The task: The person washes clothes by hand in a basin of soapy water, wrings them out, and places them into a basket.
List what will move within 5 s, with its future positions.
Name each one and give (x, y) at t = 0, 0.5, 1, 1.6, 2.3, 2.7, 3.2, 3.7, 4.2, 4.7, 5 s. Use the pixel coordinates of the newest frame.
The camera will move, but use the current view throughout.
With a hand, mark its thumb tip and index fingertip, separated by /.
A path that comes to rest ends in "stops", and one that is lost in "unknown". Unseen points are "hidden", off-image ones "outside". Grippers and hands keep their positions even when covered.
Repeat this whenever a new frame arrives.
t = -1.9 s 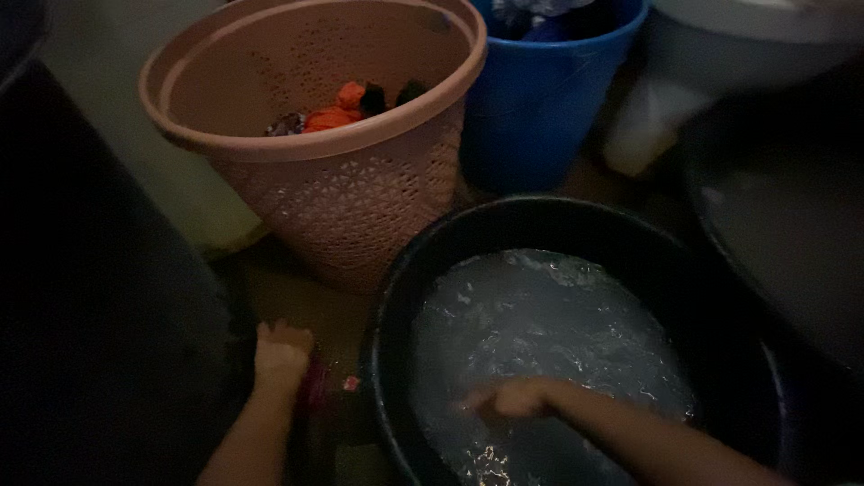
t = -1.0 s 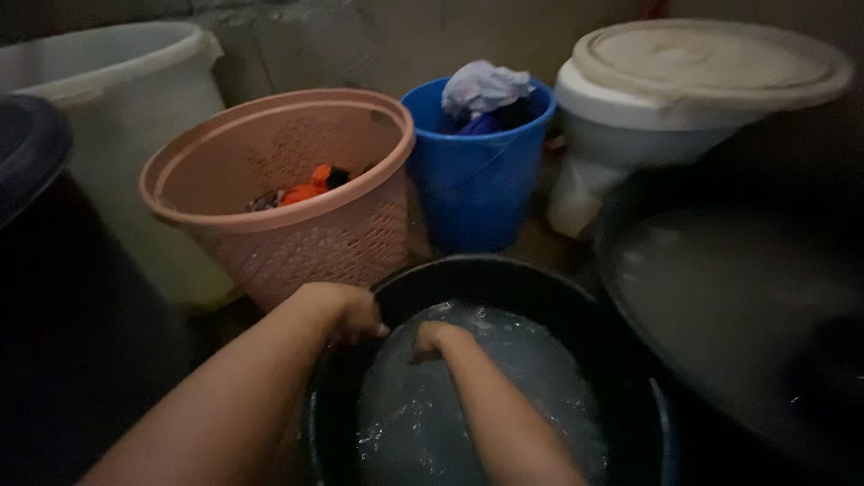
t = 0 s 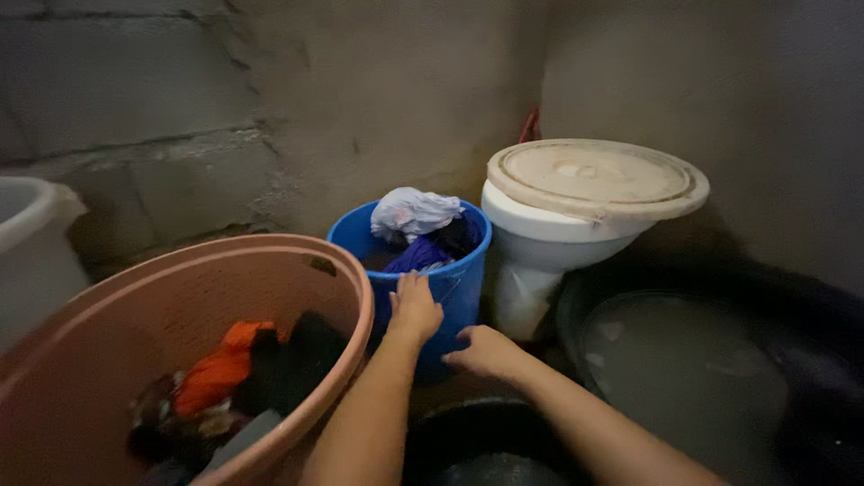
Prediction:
blue plastic bucket: (416, 277) (412, 278) (439, 277) (452, 283) (454, 281) (453, 285) (454, 282) (446, 273) (430, 272) (439, 267) (440, 268)
royal blue and pale grey clothes bundle: (421, 254) (421, 254) (421, 254) (471, 272) (500, 156) (474, 279) (480, 280) (528, 324) (554, 322) (557, 452) outside
left hand: (438, 304)/(423, 272) (433, 289)/(432, 288) (430, 313)/(427, 333) (437, 339)/(432, 348) (431, 343)/(436, 365) (433, 340)/(434, 365) (433, 339)/(429, 363) (442, 327)/(427, 320) (439, 336)/(433, 341) (440, 331)/(443, 353) (442, 340)/(446, 356)
right hand: (447, 360)/(459, 337) (467, 302)/(451, 275) (437, 317)/(449, 315) (439, 324)/(436, 273) (516, 144)/(508, 156) (476, 272)/(500, 274) (502, 283)/(521, 282) (595, 292)/(581, 272) (646, 288)/(624, 278) (598, 389)/(576, 392) outside

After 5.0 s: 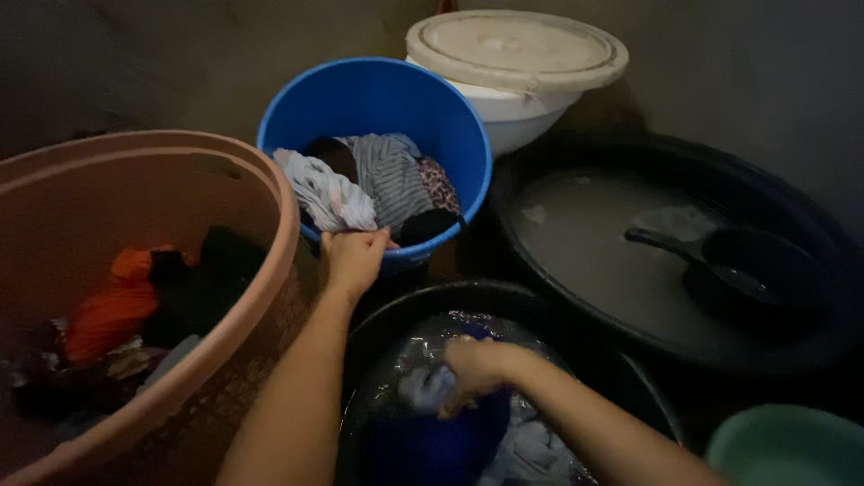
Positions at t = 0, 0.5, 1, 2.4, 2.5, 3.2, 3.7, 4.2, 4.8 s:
royal blue and pale grey clothes bundle: (456, 418) (424, 378) stops
white garment with pink print: (325, 192) (325, 192) (325, 192) (325, 192) (316, 188) (431, 134) (425, 154) stops
small black garment: (428, 225) (428, 225) (403, 169) (451, 186) stops
dark brown garment: (331, 155) (331, 155) (331, 155) (331, 155) (331, 155) (331, 155) (331, 155) (327, 179) (354, 173)
left hand: (388, 230)/(393, 249) (384, 246)/(391, 263) (379, 244)/(388, 263) (385, 249)/(385, 263) (385, 250)/(378, 241) (380, 241)/(386, 263) (379, 246)/(373, 258) (360, 229)/(357, 229) (369, 227)/(354, 242)
right hand: (450, 413)/(453, 374) (417, 213)/(423, 197) (437, 142)/(426, 160) (360, 205)/(371, 163) (329, 233)/(336, 180) (425, 185)/(421, 154) (320, 220)/(285, 201) (352, 242)/(345, 227) (378, 195)/(385, 170)

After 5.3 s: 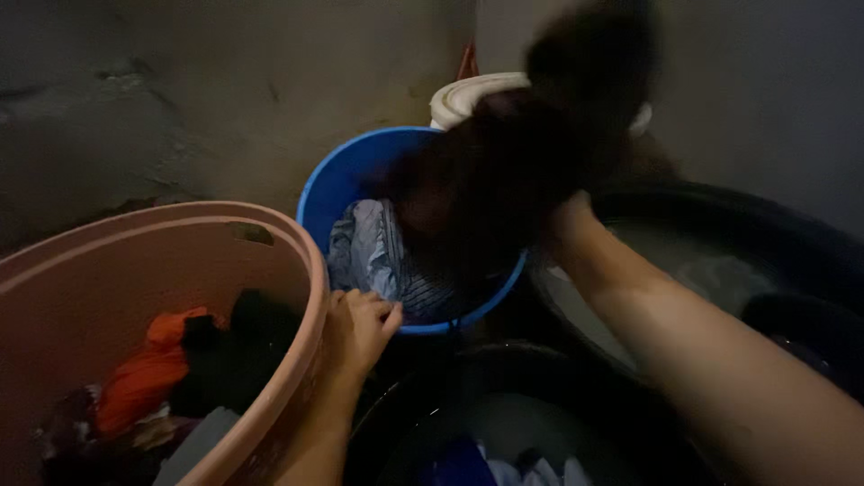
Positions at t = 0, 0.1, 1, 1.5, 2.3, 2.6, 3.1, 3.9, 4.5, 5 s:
blue plastic bucket: (398, 232) (399, 233) (405, 229) (399, 232) (404, 236) (409, 239) (398, 221) (370, 229) (366, 242) (390, 244)
dark brown garment: (520, 155) (606, 212) (574, 447) stops
lavender-grey and dark garment with yellow stripe: (367, 246) (367, 246) (367, 246) (367, 246) (364, 250) (409, 167) (587, 342) outside outside outside
left hand: (399, 306)/(390, 312) (400, 305)/(386, 317) (394, 310)/(386, 319) (383, 311)/(375, 325) (378, 315)/(378, 326) (382, 314)/(382, 328) (377, 302)/(375, 307) (394, 310)/(367, 286) (348, 272)/(342, 245) (467, 387)/(469, 386)
right hand: (505, 114)/(501, 103) (510, 131)/(505, 124) (440, 282)/(444, 276) (355, 276)/(330, 252) (394, 251)/(380, 238) (450, 100)/(450, 86) (555, 248)/(528, 246) (501, 436)/(485, 420) (549, 473)/(530, 449) outside

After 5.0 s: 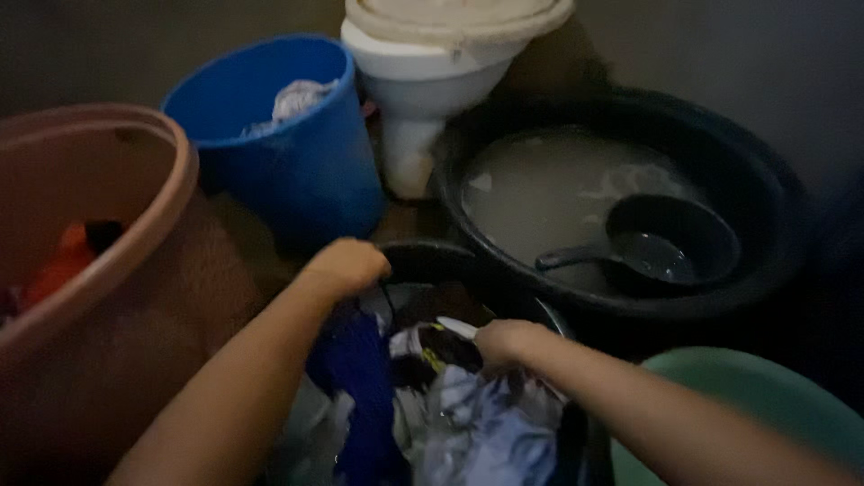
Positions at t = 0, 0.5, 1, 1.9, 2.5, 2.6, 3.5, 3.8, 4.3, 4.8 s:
royal blue and pale grey clothes bundle: (354, 385) (354, 385) (354, 385) (354, 385) (354, 385) (354, 385) (340, 383) (339, 394) (360, 453) (388, 476)
dark brown garment: (452, 304) (452, 304) (452, 304) (452, 304) (402, 325) (409, 312) (414, 306) (414, 306) (414, 306) (375, 342)
lavender-grey and dark garment with yellow stripe: (473, 402) (433, 428) (448, 400) (454, 416) (459, 429) (450, 417) (447, 395) (440, 380) (436, 378) (449, 403)
left hand: (369, 278)/(375, 279) (392, 421)/(393, 364) (367, 440)/(380, 366) (397, 381)/(394, 357) outside/(434, 422) (421, 472)/(426, 407) outside/(404, 405) (430, 436)/(416, 387) (390, 397)/(378, 395) (376, 432)/(382, 425)
right hand: (485, 381)/(483, 362) (443, 445)/(414, 393) (444, 355)/(410, 347) (441, 382)/(426, 356) (453, 405)/(404, 361) (432, 376)/(406, 338) (472, 458)/(438, 439) (467, 400)/(442, 393) (429, 442)/(426, 435) (421, 341)/(410, 326)

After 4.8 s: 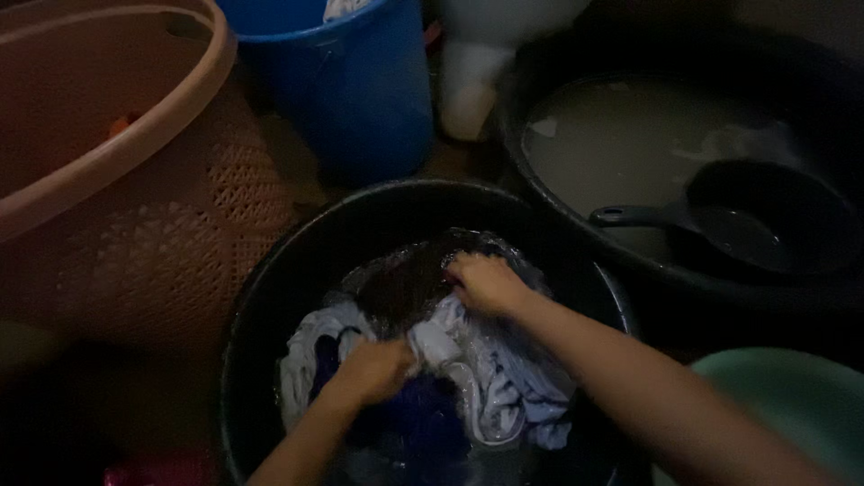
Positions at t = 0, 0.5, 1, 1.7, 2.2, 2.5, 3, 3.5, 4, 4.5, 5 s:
dark brown garment: (412, 281) (419, 293) (392, 226) (390, 263) (438, 253) stops
lavender-grey and dark garment with yellow stripe: (486, 371) (486, 371) (486, 371) (486, 371) (450, 324) (444, 308) (444, 310) (281, 192) (402, 233) (398, 328) (422, 322)
left hand: (401, 375)/(408, 370) (362, 340)/(351, 337) (259, 167)/(278, 171) (401, 317)/(387, 279) (435, 456)/(435, 372) (432, 480)/(440, 374) (423, 338)/(405, 319) (95, 35)/(209, 48) (391, 210)/(411, 219) (364, 272)/(312, 222) (440, 289)/(412, 307)
right hand: (461, 294)/(452, 276) (473, 270)/(467, 256) (511, 169)/(522, 144) (438, 342)/(445, 320) (459, 416)/(437, 369) (466, 421)/(443, 363) (442, 367)/(423, 303) (403, 286)/(411, 236) (380, 210)/(408, 207) (445, 347)/(474, 301) (470, 353)/(486, 288)

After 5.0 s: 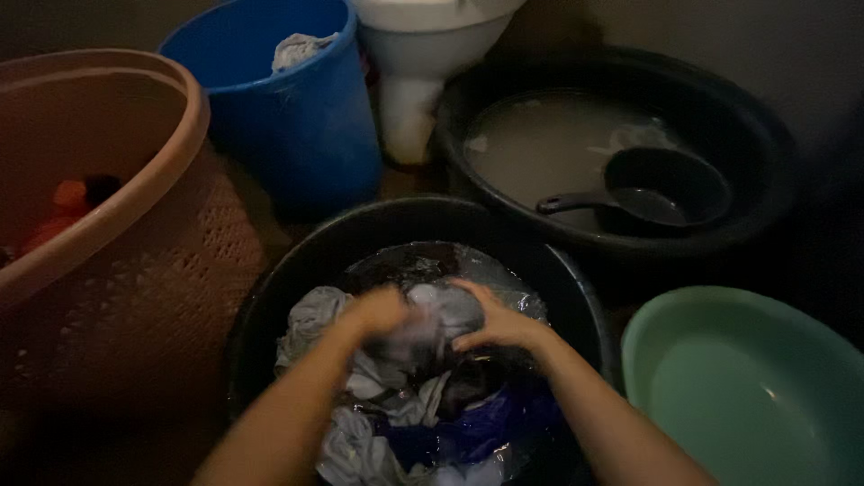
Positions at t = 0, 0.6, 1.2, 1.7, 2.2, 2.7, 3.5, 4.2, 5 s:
lavender-grey and dark garment with yellow stripe: (419, 327) (413, 234) (422, 306) (426, 339) (450, 248) (442, 249) (420, 334) (450, 328) (450, 146)
left hand: (426, 297)/(403, 319) (365, 207)/(419, 213) (376, 269)/(366, 272) (384, 287)/(358, 256) (474, 216)/(453, 184) (433, 257)/(454, 272) (418, 389)/(389, 314) (454, 385)/(457, 354) (441, 327)/(382, 265)
right hand: (460, 351)/(462, 293) (377, 235)/(413, 192) (489, 272)/(516, 261) (462, 355)/(458, 326) (443, 294)/(447, 237) (442, 194)/(455, 200) (447, 370)/(431, 323) (482, 370)/(484, 332) (515, 88)/(528, 41)

